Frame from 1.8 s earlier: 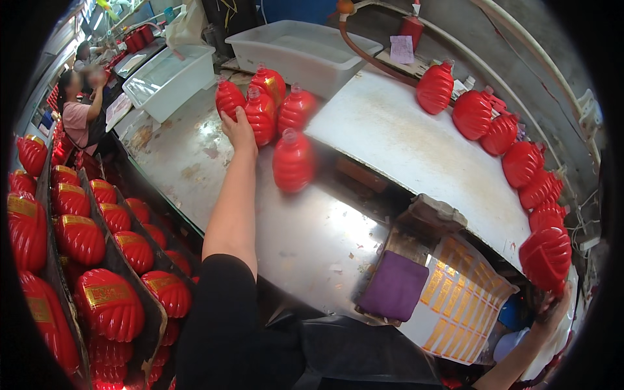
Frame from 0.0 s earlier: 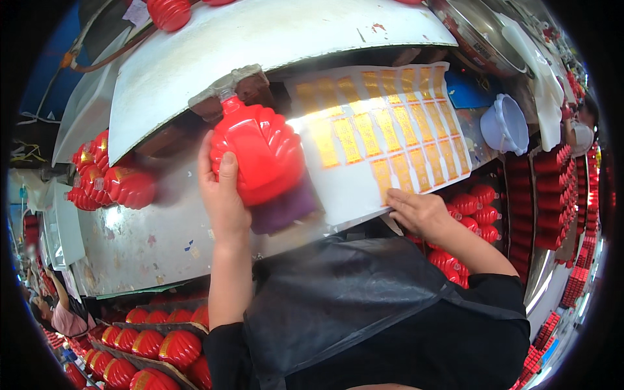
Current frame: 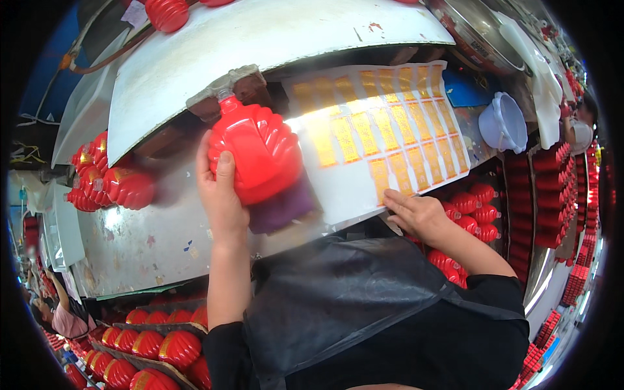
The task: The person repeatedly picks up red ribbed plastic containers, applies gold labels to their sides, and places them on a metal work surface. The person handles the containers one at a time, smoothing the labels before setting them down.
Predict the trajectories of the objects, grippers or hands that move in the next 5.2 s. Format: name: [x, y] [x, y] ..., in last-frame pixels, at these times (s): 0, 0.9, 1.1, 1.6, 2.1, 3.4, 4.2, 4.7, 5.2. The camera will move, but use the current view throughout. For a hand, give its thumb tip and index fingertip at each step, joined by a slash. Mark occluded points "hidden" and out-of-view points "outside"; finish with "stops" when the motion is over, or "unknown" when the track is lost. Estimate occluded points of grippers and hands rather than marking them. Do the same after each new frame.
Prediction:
gold label: [380, 180] [251, 118] [257, 138] [263, 149] [261, 150] [262, 144] [263, 143] [257, 147] [258, 146]
flat brown scraper: [391, 224] [311, 182] [308, 179] [301, 173] [311, 177] [328, 190] [335, 184] [325, 183] [328, 176]
left hand: [223, 148]/[211, 130] [233, 146]/[206, 122] [246, 137]/[215, 112] [258, 161]/[231, 124] [262, 162]/[221, 111] [243, 155]/[219, 123] [235, 156]/[220, 124] [241, 152]/[220, 121] [249, 150]/[221, 122]
right hand: [392, 216]/[387, 201] [275, 146]/[264, 138] [287, 175]/[266, 160] [265, 137]/[249, 111] [269, 137]/[246, 112] [278, 157]/[264, 103] [281, 143]/[265, 103] [269, 150]/[261, 102] unknown

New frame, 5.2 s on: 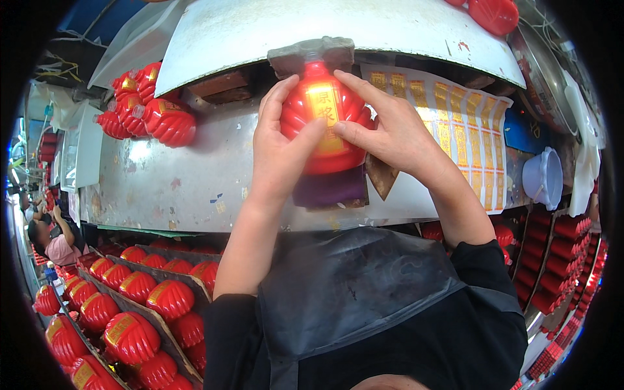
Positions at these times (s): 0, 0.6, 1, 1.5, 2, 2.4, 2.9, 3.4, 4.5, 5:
red ribbed plastic bottle: [324, 123] [326, 122] [326, 122] [326, 122] [327, 122] [330, 127] [325, 122] [326, 117] [325, 123] [330, 135]
gold label: [325, 119] [327, 120] [329, 120] [329, 120] [329, 120] [331, 135] [327, 117] [326, 118] [327, 113] [331, 137]
flat brown scraper: [390, 170] [395, 163] [382, 165] [382, 166] [382, 166] [327, 98] [341, 135] [341, 174] [328, 139] [336, 76]
left hand: [320, 120]/[296, 83] [313, 129]/[294, 82] [326, 132]/[315, 81] unknown

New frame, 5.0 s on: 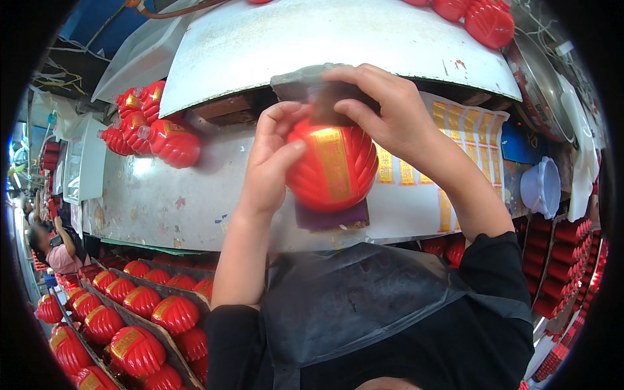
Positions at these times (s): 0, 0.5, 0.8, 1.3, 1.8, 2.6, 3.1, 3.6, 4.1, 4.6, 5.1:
red ribbed plastic bottle: [331, 161] [333, 170] [333, 169] [321, 150] [324, 162] [331, 161] [245, 196] [152, 186] [152, 175] [149, 170] [152, 176]
red ribbed plastic bottle: [489, 23] [489, 23] [489, 23] [489, 23] [489, 23] [489, 23] [489, 23] [489, 23] [485, 25] [489, 39] [542, 77]
gold label: [332, 163] [338, 180] [335, 173] [317, 145] [329, 165] [332, 154] [239, 214] [148, 184] [140, 168] stops
flat brown scraper: [336, 103] [322, 138] [325, 118] [347, 176] [354, 117] [315, 186] [304, 224] [464, 117] [500, 29] [528, 49] [553, 100]
left hand: [303, 142]/[296, 101] [335, 166]/[310, 96] [331, 129]/[319, 96] [292, 103]/[294, 91] [302, 108]/[302, 94] [307, 123]/[303, 116] [190, 186]/[190, 173] [126, 178]/[124, 177] [120, 178]/[111, 177] [151, 158]/[149, 142] [218, 149]/[219, 135]
right hand: [343, 100]/[329, 73] [335, 134]/[314, 107] [346, 120]/[333, 105] [355, 201]/[353, 195] [349, 118]/[346, 89] [347, 184]/[327, 182] [322, 234]/[310, 243] [459, 86]/[450, 92] outside [520, 22]/[515, 29] [567, 90]/[564, 95]

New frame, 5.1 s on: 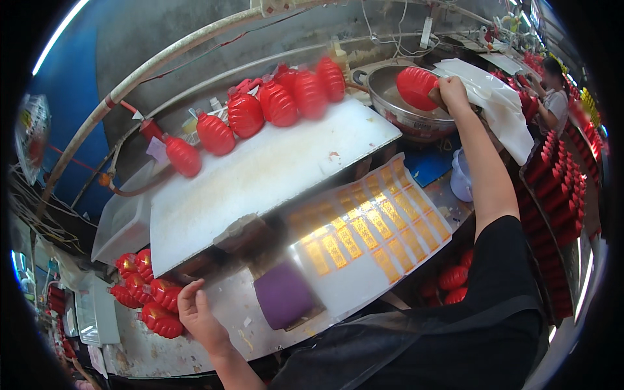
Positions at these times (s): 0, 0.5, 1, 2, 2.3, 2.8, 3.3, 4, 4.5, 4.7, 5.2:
red ribbed plastic bottle: [418, 89] [415, 100] [415, 85] [263, 269] [262, 269] [261, 270] stops
gold label: [334, 251] [334, 251] [334, 251] [344, 263] [354, 278] [288, 258] [256, 264] [259, 268] stops
flat brown scraper: [438, 97] [430, 112] [440, 106] hidden hidden [339, 272] [321, 278] [299, 284] [320, 288] [316, 293] [320, 289]
left hand: [199, 292]/[196, 284] [216, 295]/[215, 289] [261, 302]/[255, 287] [259, 273]/[236, 250] [262, 276]/[232, 254] [263, 275]/[239, 254] [260, 255]/[240, 240] [270, 272]/[248, 244] [260, 284]/[236, 256] [268, 282]/[241, 256] [254, 280]/[238, 255]
right hand: [441, 75]/[444, 81] [425, 97]/[431, 95] [438, 74]/[443, 73] [367, 295]/[359, 281] [380, 301]/[367, 291] [299, 247]/[298, 247] [291, 292]/[273, 283] [269, 260]/[256, 240] [281, 273]/[266, 236] [278, 276]/[267, 235] [278, 271]/[268, 234]

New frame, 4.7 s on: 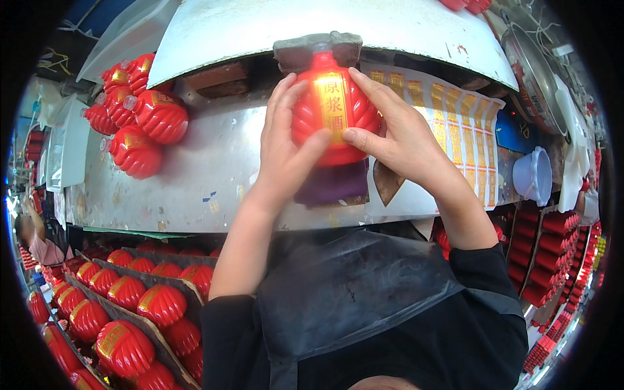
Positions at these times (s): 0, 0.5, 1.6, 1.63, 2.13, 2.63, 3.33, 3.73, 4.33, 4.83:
red ribbed plastic bottle: [331, 113] [329, 113] [331, 113] [330, 112] [332, 109] [332, 116] [330, 117] [338, 132] [340, 138] [332, 128]
gold label: [332, 108] [332, 110] [333, 110] [332, 109] [332, 111] [336, 120] [335, 113] [346, 140] [347, 157] [337, 136]
flat brown scraper: [388, 180] [392, 177] [351, 89] [338, 100] [352, 164] [336, 85] [354, 102] [363, 87] [324, 96] [347, 113]
left hand: [326, 134]/[300, 83] [308, 122]/[294, 80] [328, 131]/[293, 82] [326, 128]/[292, 81] [318, 125]/[290, 84] [323, 134]/[288, 86] [302, 78]/[313, 67] [341, 131]/[308, 59] [352, 117]/[325, 65] [325, 88]/[311, 58]
right hand: [350, 133]/[356, 72] [353, 125]/[354, 72] [351, 113]/[343, 99] [351, 126]/[345, 113] [366, 174]/[357, 170] [334, 88]/[328, 69] [359, 105]/[355, 80] [355, 92]/[345, 60] [340, 96]/[325, 63] [368, 127]/[360, 119]

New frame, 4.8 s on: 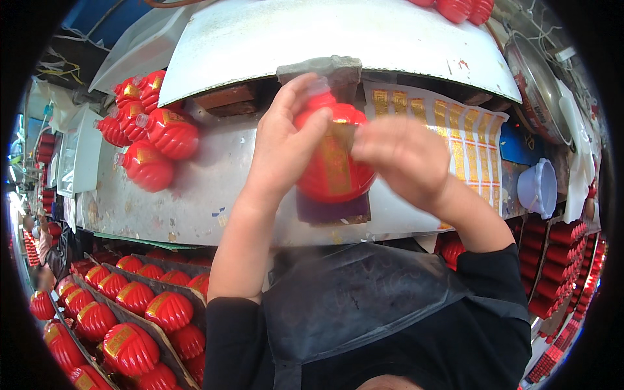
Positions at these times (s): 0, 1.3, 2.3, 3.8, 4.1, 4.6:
red ribbed plastic bottle: [333, 150] [338, 157] [332, 140] stops
gold label: [335, 161] [344, 172] [332, 134] [331, 135] [331, 136] [333, 141]
flat brown scraper: [345, 138] [389, 181] [348, 162] [390, 195] [394, 199] [343, 93]
left hand: [326, 112]/[313, 81] [335, 132]/[313, 83] [303, 91]/[302, 84] [330, 161]/[288, 122] [330, 163]/[285, 123] [317, 158]/[276, 119]
right hand: [366, 151]/[357, 144] [339, 124]/[343, 113] [370, 174]/[366, 174] [361, 150]/[372, 121] [363, 155]/[371, 124] [343, 107]/[337, 95]

